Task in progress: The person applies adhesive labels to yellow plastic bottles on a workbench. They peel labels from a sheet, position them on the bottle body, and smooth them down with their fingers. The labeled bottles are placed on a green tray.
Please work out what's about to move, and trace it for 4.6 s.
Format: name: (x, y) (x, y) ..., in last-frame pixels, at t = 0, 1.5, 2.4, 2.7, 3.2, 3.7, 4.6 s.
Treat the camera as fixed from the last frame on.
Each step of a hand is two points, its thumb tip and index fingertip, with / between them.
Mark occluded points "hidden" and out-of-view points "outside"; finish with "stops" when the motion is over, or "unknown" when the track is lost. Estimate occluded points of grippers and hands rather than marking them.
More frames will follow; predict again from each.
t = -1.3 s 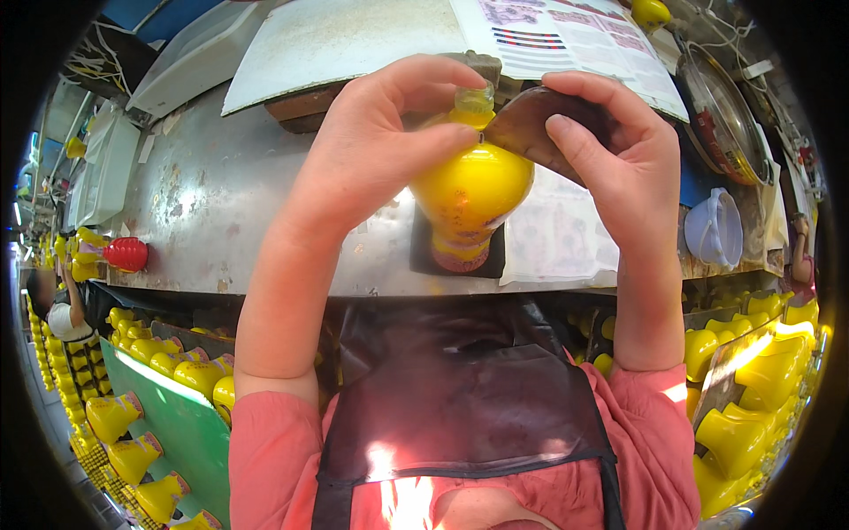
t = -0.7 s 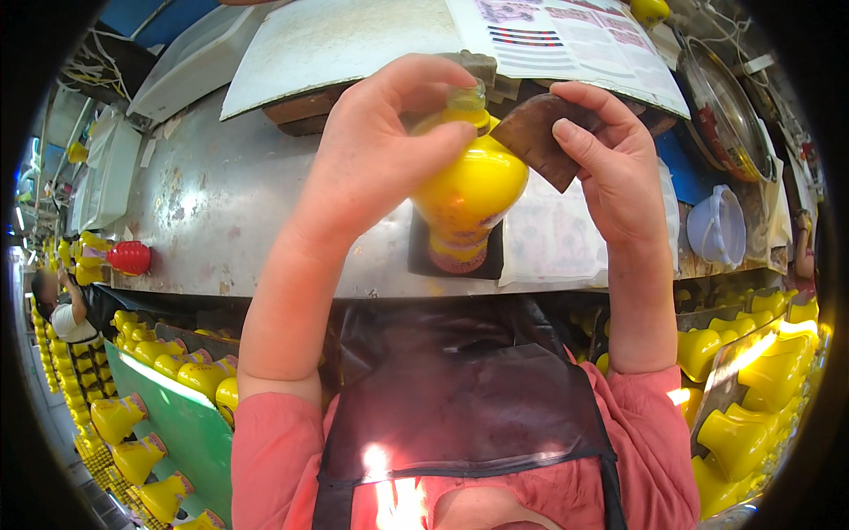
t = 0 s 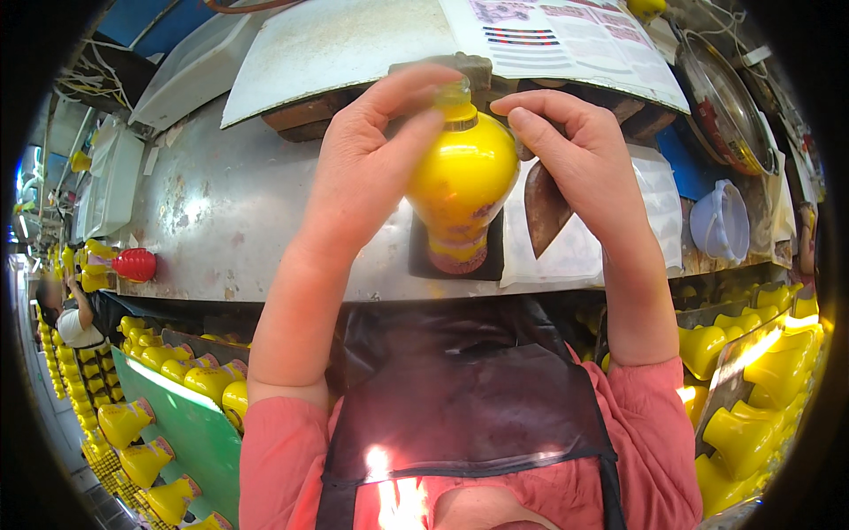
flat brown scraper: (545, 205) (536, 203) (539, 203) (532, 203) (538, 201) (539, 200) (537, 235)
left hand: (439, 118)/(454, 81) (447, 129)/(449, 79) (447, 131)/(457, 84) (452, 130)/(458, 82) (456, 132)/(460, 83) (438, 128)/(458, 84) (448, 95)/(455, 91)
right hand: (514, 113)/(499, 107) (487, 117)/(493, 117) (478, 115)/(491, 117) (476, 119)/(493, 119) (477, 122)/(495, 121) (477, 123)/(500, 128) (504, 158)/(479, 135)

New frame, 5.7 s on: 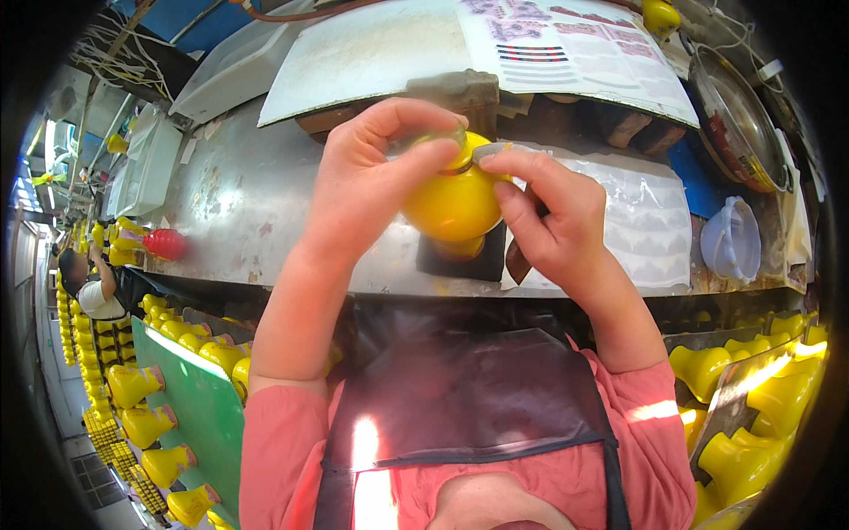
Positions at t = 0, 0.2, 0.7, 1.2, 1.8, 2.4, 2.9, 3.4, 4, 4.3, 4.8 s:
yellow bottle with decals: (454, 193) (452, 199) (453, 195) (452, 193) (451, 194) (454, 192) (448, 186) (449, 183) (457, 188) (461, 191) (481, 195)
flat brown scraper: (520, 254) (496, 273) (504, 274) (512, 264) (502, 274) (517, 267) (537, 214) (499, 266) (525, 230) (524, 235) (619, 206)
small gray wiping cloth: (492, 154) (484, 177) (482, 177) (483, 162) (476, 176) (478, 164) (480, 161) (481, 159) (495, 143) (501, 136) (574, 176)
left hand: (456, 149)/(449, 130) (458, 148)/(453, 129) (450, 151)/(444, 130) (450, 151)/(443, 129) (455, 153)/(445, 131) (438, 160)/(435, 116) (433, 172)/(422, 104) (425, 164)/(424, 108) (440, 176)/(432, 113) (443, 178)/(433, 110) (468, 162)/(456, 137)
right hand: (500, 189)/(482, 169) (481, 217)/(463, 198) (480, 212)/(464, 193) (489, 198)/(474, 175) (488, 205)/(467, 187) (497, 189)/(479, 160) (471, 116)/(450, 110) (476, 194)/(470, 175) (482, 134)/(466, 113) (481, 144)/(474, 118) (578, 141)/(558, 133)

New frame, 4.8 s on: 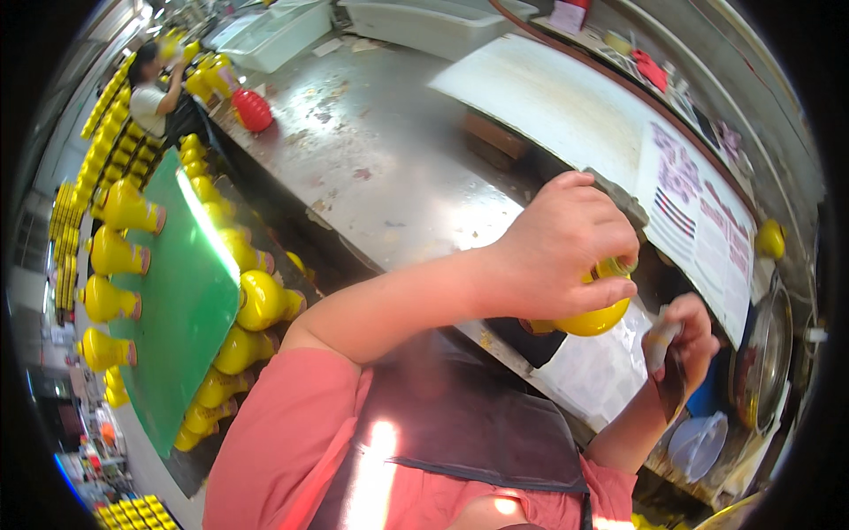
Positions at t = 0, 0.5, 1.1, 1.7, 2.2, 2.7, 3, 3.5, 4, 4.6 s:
yellow bottle with decals: (586, 302) (550, 286) (148, 255) (137, 253) (122, 259) stops
plain yellow bottle: hidden hidden hidden hidden hidden hidden hidden outside outside (634, 477)
flat brown scraper: (671, 382) (663, 332) (638, 317) (607, 298) (602, 293) (607, 372) (607, 455) outside hidden outside
small gray wiping cloth: (659, 342) (662, 282) (612, 250) (568, 248) (563, 247) (588, 320) (623, 402) hidden hidden hidden
left hand: (613, 284)/(620, 261) (551, 273)/(537, 263) (103, 231)/(100, 237) (98, 234)/(99, 243) (106, 223)/(94, 217) (509, 252)/(521, 222) (579, 297)/(600, 279) (611, 370)/(630, 367) (611, 376)/(630, 372) (571, 468)/(685, 414)
right hand: (680, 323)/(671, 306) (680, 280)/(668, 248) (628, 230)/(612, 205) (574, 218)/(561, 214) (568, 219)/(553, 218) (600, 317)/(587, 299) (632, 397)/(630, 383) unknown

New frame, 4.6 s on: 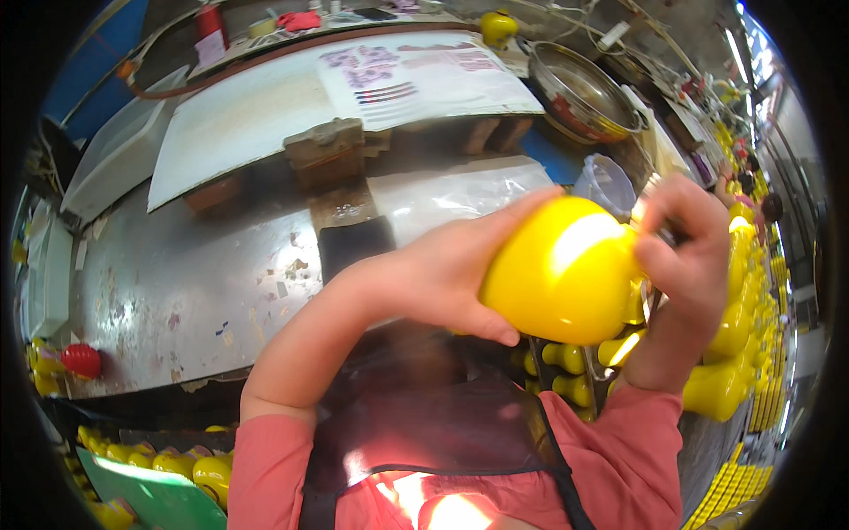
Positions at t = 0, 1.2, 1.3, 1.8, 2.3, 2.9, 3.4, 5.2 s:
plain yellow bottle: (562, 270) (344, 202) (343, 201) (340, 202) stops
flat brown scraper: (657, 272) (406, 279) (404, 281) (432, 274) (458, 325) (457, 331) (456, 337) (505, 257)
small gray wiping cloth: hidden hidden hidden (403, 223) (442, 273) (438, 280) hidden hidden
glossy white cover sheet: (458, 199) (458, 199) (458, 199) (458, 199) (458, 199) (458, 199) (458, 199) (524, 196)
left hand: (505, 326)/(534, 191) (344, 232)/(298, 196) (345, 232)/(298, 194) (339, 224)/(296, 191) (331, 216)/(310, 191) (415, 310)/(406, 311) (410, 294)/(401, 308) (407, 298)/(404, 302)
right hand: (641, 234)/(652, 226) (363, 244)/(374, 189) (365, 247)/(378, 191) (400, 230)/(396, 209) (433, 295)/(432, 282) (427, 304)/(432, 290) (421, 302)/(418, 291) (499, 215)/(514, 214)

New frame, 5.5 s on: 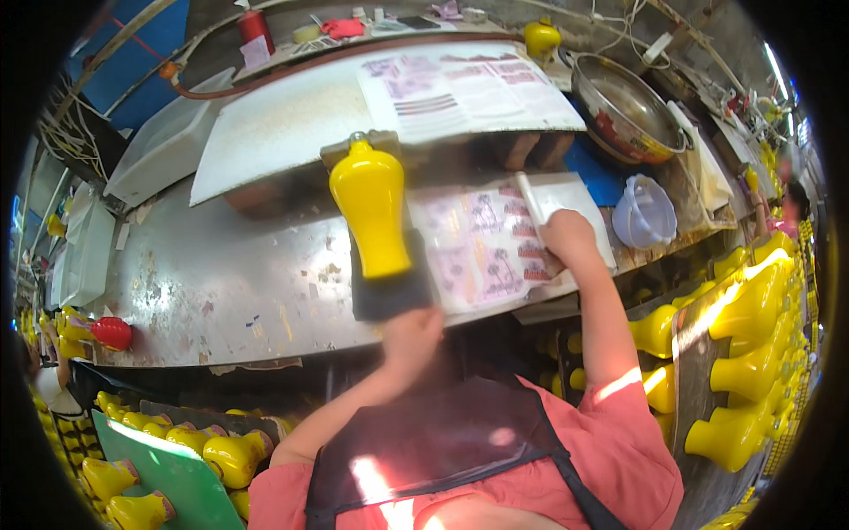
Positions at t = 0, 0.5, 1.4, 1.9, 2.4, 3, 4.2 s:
flat brown scraper: (553, 262) (574, 248) (673, 208) (679, 179) (739, 152) (646, 174) (427, 278)
glossy white cover sheet: (566, 209) (563, 206) (612, 167) (614, 133) (723, 109) hidden hidden
right hand: (548, 230)/(553, 233) (571, 221)/(575, 218) (667, 151)/(660, 157) (671, 124)/(664, 128) (744, 127)/(741, 123) (634, 122)/(625, 110) (407, 226)/(422, 192)

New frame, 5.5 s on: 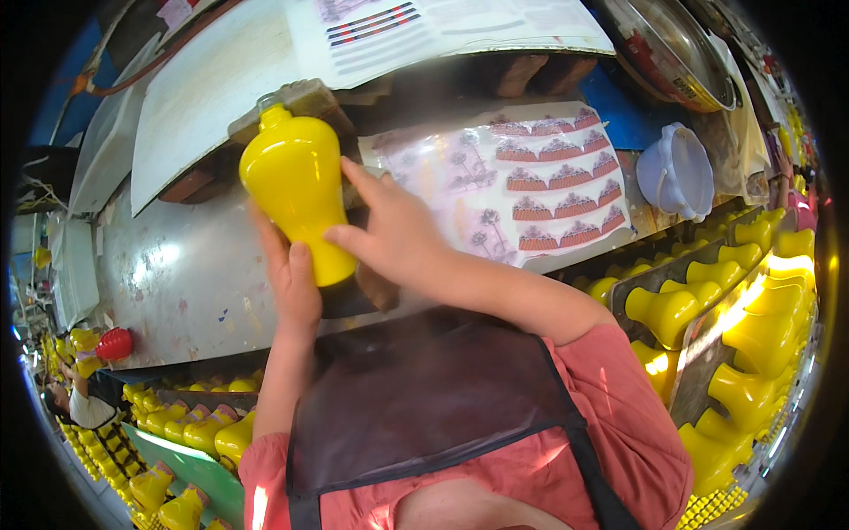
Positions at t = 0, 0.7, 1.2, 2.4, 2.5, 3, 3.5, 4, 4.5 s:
flat brown scraper: (377, 281) (432, 284) (592, 280) (596, 285) (582, 301) (524, 294) (486, 315) (453, 350) (482, 340)
red patterned decal strip: (573, 235) (573, 235) (573, 235) (569, 228) (564, 232) (473, 226) (421, 255) (386, 304) (456, 247)
left hand: (297, 238)/(259, 199) (322, 237)/(270, 191) (319, 246)/(285, 201) (339, 261)/(289, 224) (391, 270)/(365, 219) (444, 280)/(454, 252) (386, 297)/(406, 213) (366, 302)/(378, 238) (311, 223)/(257, 175)
right hand: (338, 233)/(355, 162) (406, 221)/(406, 209) (616, 239)/(612, 220) (597, 228)/(602, 224) (574, 234)/(578, 224) (484, 207)/(495, 187) (425, 251)/(411, 233) (405, 285)/(395, 297) (440, 254)/(435, 238)

